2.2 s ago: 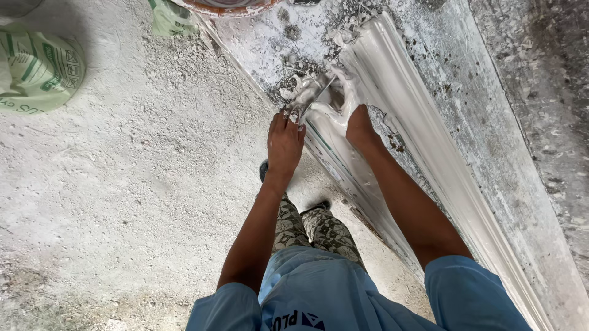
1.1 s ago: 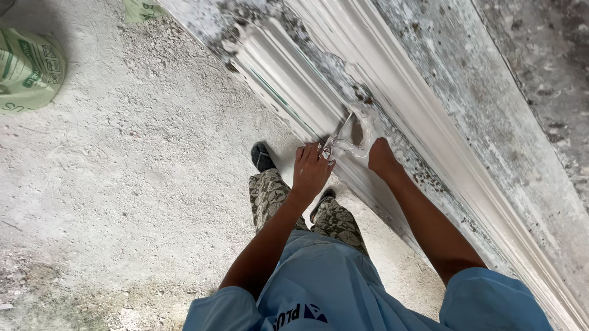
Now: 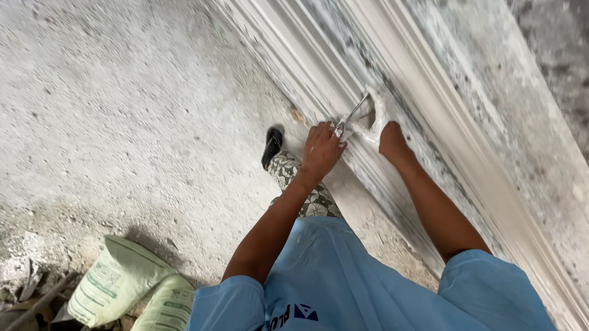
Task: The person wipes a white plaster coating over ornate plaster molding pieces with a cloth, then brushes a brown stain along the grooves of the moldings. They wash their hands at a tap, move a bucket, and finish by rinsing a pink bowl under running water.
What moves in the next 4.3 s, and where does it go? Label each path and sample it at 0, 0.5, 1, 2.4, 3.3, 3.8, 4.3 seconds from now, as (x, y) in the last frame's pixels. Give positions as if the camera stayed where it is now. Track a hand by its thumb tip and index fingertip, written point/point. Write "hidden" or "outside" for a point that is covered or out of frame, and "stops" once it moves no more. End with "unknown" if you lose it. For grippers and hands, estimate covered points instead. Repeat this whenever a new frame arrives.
blue plastic profile scraper: (353, 111) (385, 157) (407, 198) (458, 276) (498, 303) (391, 211) (302, 172)
left hand: (344, 144)/(341, 130) (373, 185)/(372, 172) (396, 222)/(396, 209) (442, 296)/(444, 286) (472, 310)/(468, 303) (387, 231)/(385, 217) (308, 196)/(298, 180)
right hand: (351, 124)/(370, 85) (381, 170)/(399, 134) (401, 211)/(421, 178) (457, 285)/(471, 258) (489, 300)/(483, 288) (470, 213)/(458, 212) (417, 113)/(413, 128)

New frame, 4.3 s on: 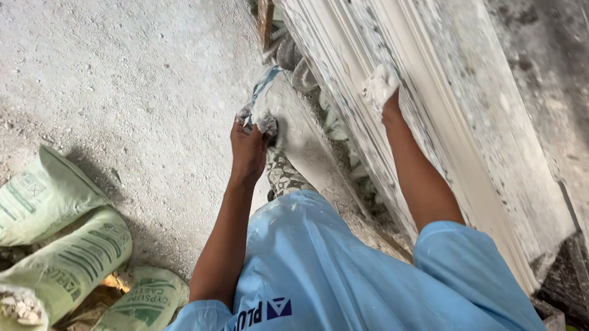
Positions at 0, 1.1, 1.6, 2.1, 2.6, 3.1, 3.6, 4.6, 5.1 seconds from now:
blue plastic profile scraper: (260, 92) outside outside outside outside outside outside outside outside
left hand: (263, 118)/(257, 103) outside outside outside outside outside outside outside outside
right hand: (376, 54)/(372, 71) outside outside outside outside outside outside outside outside

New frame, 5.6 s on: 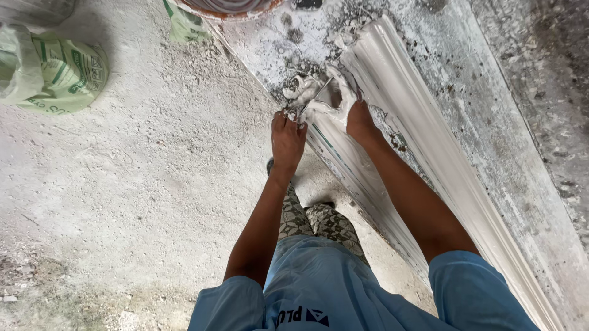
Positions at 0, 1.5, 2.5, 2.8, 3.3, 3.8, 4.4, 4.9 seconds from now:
blue plastic profile scraper: (316, 96) (406, 211) (461, 275) (472, 296) outside outside outside outside
left hand: (305, 124)/(298, 115) (393, 232)/(393, 220) (447, 292)/(449, 286) (456, 310)/(455, 305) outside outside outside outside
right hand: (321, 105)/(338, 75) (403, 224)/(424, 196) (453, 287)/(478, 266) (468, 305)/(493, 289) outside/(500, 330) (429, 315)/(436, 309) outside/(486, 326) outside

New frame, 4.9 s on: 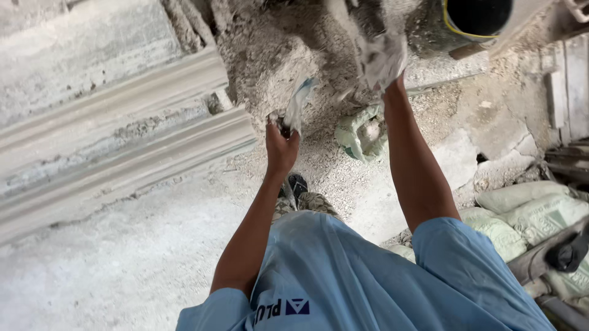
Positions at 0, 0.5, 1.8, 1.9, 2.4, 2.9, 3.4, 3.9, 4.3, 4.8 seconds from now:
blue plastic profile scraper: (297, 101) (360, 77) (320, 75) (318, 72) (389, 107) (457, 124) (557, 105) (576, 75) (568, 64) outside
left hand: (296, 126)/(283, 118) (340, 97)/(337, 107) (304, 99)/(291, 81) (302, 94)/(288, 83) (347, 117)/(345, 106) (408, 129)/(409, 124) (495, 115)/(495, 112) (513, 96)/(510, 90) (522, 85)/(513, 81) (558, 14)/(541, 15)
right hand: (396, 17)/(383, 22) (395, 58)/(379, 53) (360, 74)/(364, 72) (367, 70)/(369, 67) (406, 133)/(398, 131) (469, 177)/(464, 172) (534, 171)/(529, 167) outside outside outside/(587, 4)

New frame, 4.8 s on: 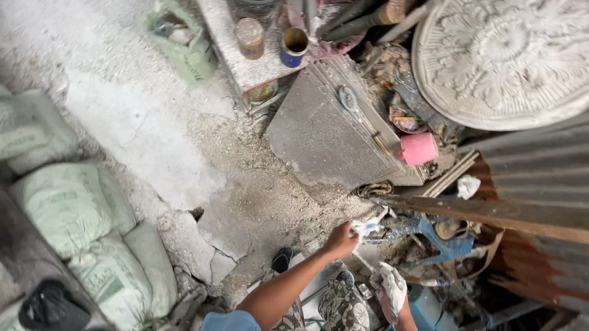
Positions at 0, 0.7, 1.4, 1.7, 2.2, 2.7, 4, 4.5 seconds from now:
blue plastic profile scraper: (366, 226) (311, 241) (309, 216) (306, 211) (297, 202) stops
left hand: (361, 233)/(359, 225) (315, 250)/(304, 245) (306, 210)/(299, 201) (297, 206)/(296, 201) (357, 200)/(359, 196) (358, 192)/(359, 198) (359, 210)/(353, 193) (370, 200)/(365, 200)
right hand: (384, 263)/(377, 255) (372, 248)/(371, 252) (340, 172)/(347, 167) (357, 187)/(355, 182) (365, 188)/(353, 182) (353, 194)/(345, 193) (343, 188)/(338, 190) (348, 177)/(340, 187)

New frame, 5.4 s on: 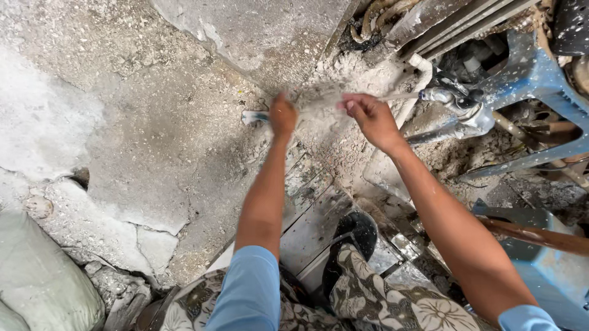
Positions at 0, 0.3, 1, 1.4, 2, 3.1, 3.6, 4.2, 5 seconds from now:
blue plastic profile scraper: (257, 117) (263, 117) (340, 102) (363, 99) (357, 99) (350, 111) (354, 102) (353, 108) (371, 84)
left hand: (289, 99)/(287, 79) (260, 114)/(261, 103) (350, 105)/(348, 101) (359, 96)/(368, 100) (339, 70)/(351, 83) (363, 86)/(365, 91) (347, 78)/(358, 88) (354, 83)/(356, 79) (363, 94)/(353, 71)
right hand: (347, 102)/(342, 95) (352, 123)/(345, 113) (337, 122)/(316, 140) (365, 92)/(341, 95) (356, 85)/(337, 94) (350, 100)/(351, 104) (353, 103)/(351, 100) (346, 107)/(343, 116) (362, 66)/(345, 63)

